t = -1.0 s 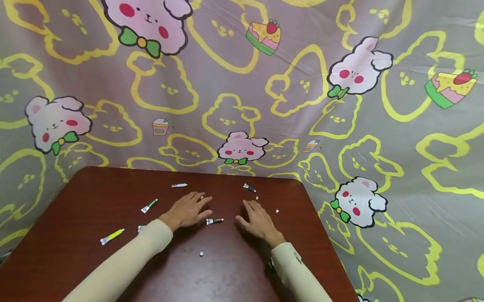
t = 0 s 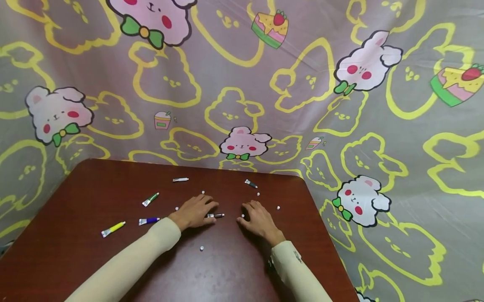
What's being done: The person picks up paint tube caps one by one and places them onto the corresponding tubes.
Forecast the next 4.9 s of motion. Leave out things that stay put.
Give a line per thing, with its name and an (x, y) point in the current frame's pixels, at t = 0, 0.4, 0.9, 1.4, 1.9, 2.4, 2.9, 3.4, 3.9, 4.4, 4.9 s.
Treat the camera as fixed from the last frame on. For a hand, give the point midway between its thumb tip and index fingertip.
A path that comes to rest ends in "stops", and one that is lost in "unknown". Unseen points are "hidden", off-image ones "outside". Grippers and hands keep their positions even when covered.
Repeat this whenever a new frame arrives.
small white cap: (243, 216) (243, 216) (243, 216) (242, 215) (242, 215) (241, 215) hidden hidden hidden hidden (232, 217)
right hand: (240, 212) (240, 213) (239, 216) (240, 216) (241, 216) (240, 215) (239, 215) (237, 216) (235, 216) stops

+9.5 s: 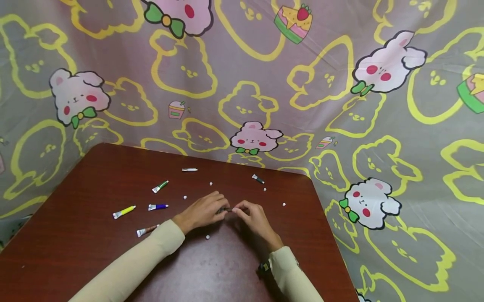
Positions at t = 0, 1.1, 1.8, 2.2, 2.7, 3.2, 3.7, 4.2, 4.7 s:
black paint tube: (228, 210) (228, 209) (229, 207) (230, 210) (230, 210) (224, 203) (213, 196) stops
small white cap: (234, 210) (235, 209) hidden hidden hidden (229, 203) (219, 196) stops
left hand: (227, 212) (227, 212) (228, 210) (228, 211) (228, 212) (221, 204) (211, 198) stops
right hand: (233, 211) (233, 211) (235, 209) (235, 211) (237, 211) (235, 210) (236, 213) (247, 217) (255, 221)

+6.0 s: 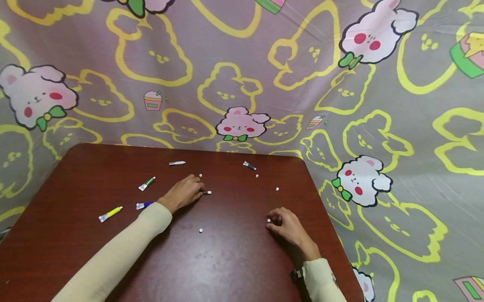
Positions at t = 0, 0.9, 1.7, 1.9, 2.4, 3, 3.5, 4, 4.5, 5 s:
blue paint tube: (145, 205) hidden hidden hidden hidden (143, 205) (145, 205) (151, 204) (158, 204) (166, 206)
small white cap: (268, 221) (269, 220) (267, 216) (266, 216) (264, 213) (263, 211) (261, 210) (256, 210) (250, 212) (245, 211)
left hand: (201, 193) (190, 190) (169, 190) (165, 193) (155, 201) (149, 207) (148, 208) (154, 206) (161, 206) (168, 207)
right hand: (267, 222) (268, 222) (266, 219) (265, 218) (262, 215) (262, 214) (259, 211) (255, 211) (249, 213) (243, 212)

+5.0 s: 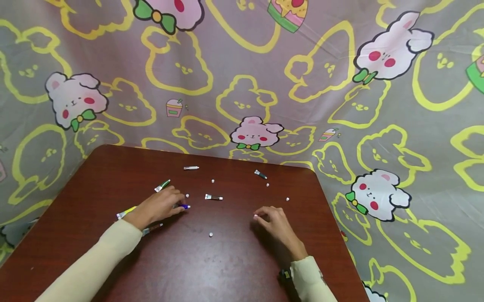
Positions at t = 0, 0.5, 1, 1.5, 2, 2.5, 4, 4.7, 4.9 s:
blue paint tube: (182, 206) (190, 207) (195, 207) (198, 209) (201, 210) (205, 212) stops
small white cap: (256, 216) (248, 214) (243, 213) (238, 213) (235, 213) (230, 213) (216, 215) stops
left hand: (183, 208) (190, 209) (194, 210) (198, 211) (200, 212) (204, 213) (208, 217) stops
right hand: (254, 217) (246, 216) (241, 215) (237, 214) (233, 214) (228, 215) (214, 217) stops

